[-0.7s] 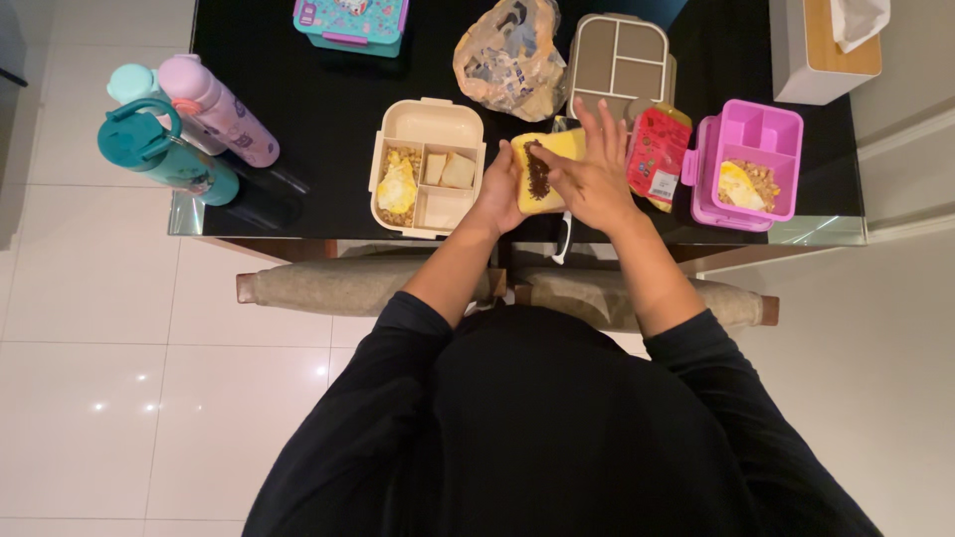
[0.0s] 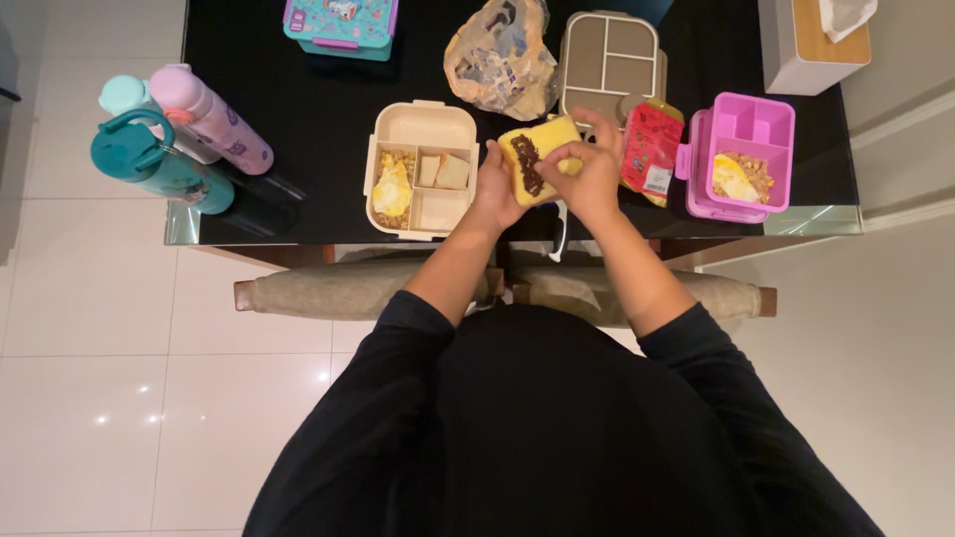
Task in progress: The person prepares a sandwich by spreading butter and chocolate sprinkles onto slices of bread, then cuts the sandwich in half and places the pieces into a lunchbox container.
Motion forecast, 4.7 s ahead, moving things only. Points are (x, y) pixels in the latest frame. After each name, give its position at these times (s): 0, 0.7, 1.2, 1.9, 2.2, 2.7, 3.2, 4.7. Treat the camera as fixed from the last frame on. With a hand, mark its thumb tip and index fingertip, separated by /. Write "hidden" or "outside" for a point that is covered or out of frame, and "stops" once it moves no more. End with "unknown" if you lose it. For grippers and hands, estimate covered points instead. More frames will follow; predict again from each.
buttered bread slice with chocolate sprinkles: (543, 160) (546, 157) (534, 163) (541, 167) (548, 174) (511, 157) (519, 162) (535, 172)
knife with black and white handle: (561, 213) (561, 213) (561, 213) (561, 213) (561, 213) (561, 213) (574, 160) (532, 165)
left hand: (490, 142)/(536, 136) (488, 141)/(532, 135) (504, 142)/(540, 135) (505, 129)/(559, 136) (548, 148)/(571, 163) (495, 152)/(509, 150) (509, 164)/(519, 148) (525, 169)/(533, 162)
right hand: (544, 169)/(552, 164) (614, 134)/(577, 127) (554, 158)/(547, 130) (567, 156)/(567, 139) (573, 142)/(566, 150) (562, 197)/(595, 188) (579, 196)/(587, 187) (549, 197)/(550, 172)

